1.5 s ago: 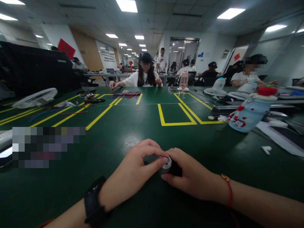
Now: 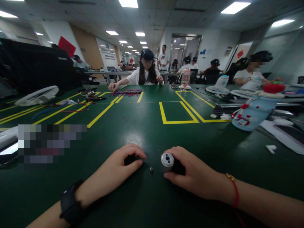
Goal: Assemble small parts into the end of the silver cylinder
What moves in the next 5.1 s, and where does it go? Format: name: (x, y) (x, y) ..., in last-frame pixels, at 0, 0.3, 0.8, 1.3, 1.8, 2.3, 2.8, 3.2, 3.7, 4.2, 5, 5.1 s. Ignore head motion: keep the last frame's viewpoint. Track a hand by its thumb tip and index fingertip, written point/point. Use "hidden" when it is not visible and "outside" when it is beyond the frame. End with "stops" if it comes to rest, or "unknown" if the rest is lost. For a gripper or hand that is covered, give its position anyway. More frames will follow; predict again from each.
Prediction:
small metal nut: (151, 169) (151, 169) (166, 153) (169, 158) (167, 157) (167, 157) (167, 157) (168, 155) (152, 168) (151, 169) (162, 150) (168, 154)
left hand: (143, 160)/(146, 160) (151, 177)/(153, 170) (161, 154)/(169, 152) (166, 157)/(178, 155) (153, 155)/(158, 153) (149, 157)/(152, 161) (155, 156)/(162, 154) (165, 155)/(170, 157) (150, 169)/(156, 170) (142, 158)/(150, 160) (158, 152)/(163, 151) (162, 153)/(168, 154)

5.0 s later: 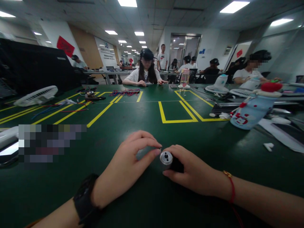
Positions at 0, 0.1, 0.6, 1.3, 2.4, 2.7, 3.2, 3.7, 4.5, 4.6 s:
small metal nut: (161, 149) (166, 153) (166, 155) (166, 155) (152, 166) (152, 167) (150, 167) (150, 167) (155, 154) (160, 148)
left hand: (157, 150)/(162, 150) (161, 152)/(167, 152) (159, 154)/(170, 152) (153, 157)/(155, 161) (150, 165)/(154, 168) (150, 166)/(154, 168) (146, 158)/(151, 159) (145, 169)/(151, 168) (152, 155)/(156, 154) (156, 150)/(163, 149)

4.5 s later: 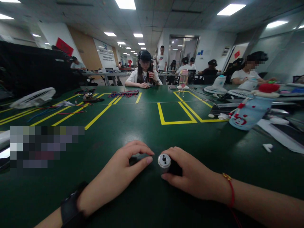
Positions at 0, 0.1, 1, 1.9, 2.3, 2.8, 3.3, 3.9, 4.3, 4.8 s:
small metal nut: (153, 156) (158, 150) (164, 158) (164, 158) (153, 158) (149, 170) stops
left hand: (150, 158)/(154, 157) (154, 153)/(161, 152) (142, 157)/(148, 158) (163, 159)/(169, 160) (152, 158)/(156, 161) (146, 169)/(152, 171) (143, 166)/(153, 166) (143, 170)/(147, 170) (144, 171)/(148, 172) (146, 171)/(149, 171)

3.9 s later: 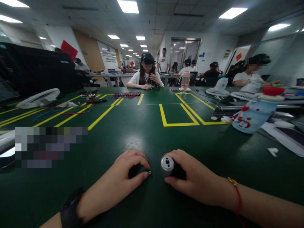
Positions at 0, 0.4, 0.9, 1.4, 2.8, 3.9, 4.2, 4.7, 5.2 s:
small metal nut: (150, 172) (150, 173) (151, 173) (167, 157) (167, 161) (152, 172) (151, 173) (151, 174) (154, 159)
left hand: (146, 172)/(149, 172) (147, 173)/(151, 174) (149, 173)/(152, 173) (163, 158)/(169, 160) (147, 170)/(147, 177) (151, 170)/(156, 173) (150, 172)/(155, 174) (147, 176)/(153, 171) (153, 161)/(158, 160)

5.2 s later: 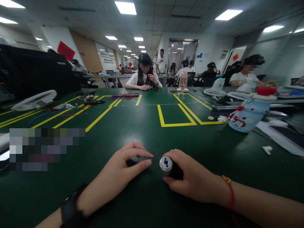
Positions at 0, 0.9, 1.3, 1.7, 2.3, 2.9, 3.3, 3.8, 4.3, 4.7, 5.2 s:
small metal nut: (152, 159) (166, 161) (162, 153) (148, 173) (152, 159) (167, 159) (165, 161) (165, 161) (166, 160) (154, 160) (150, 173)
left hand: (150, 162)/(155, 160) (157, 158)/(165, 152) (159, 154)/(164, 155) (145, 173)/(153, 173) (148, 160)/(155, 160) (163, 158)/(170, 161) (151, 155)/(160, 157) (143, 167)/(151, 169) (164, 161)/(170, 160) (151, 161)/(158, 162) (145, 173)/(154, 172)

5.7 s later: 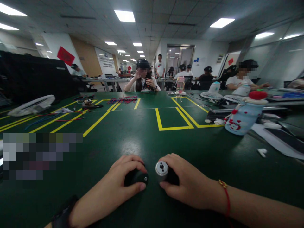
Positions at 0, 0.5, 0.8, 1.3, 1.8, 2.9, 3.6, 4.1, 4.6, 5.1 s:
small metal nut: (146, 179) (146, 179) (146, 180) (146, 163) (161, 162) (162, 163) stops
left hand: (142, 183)/(147, 176) (142, 181)/(147, 177) (142, 181)/(146, 180) (145, 165)/(148, 166) (156, 162)/(162, 163) (160, 163)/(164, 164) (155, 163)/(162, 164) (155, 168)/(162, 164) (159, 167)/(166, 166) (151, 159)/(159, 160)

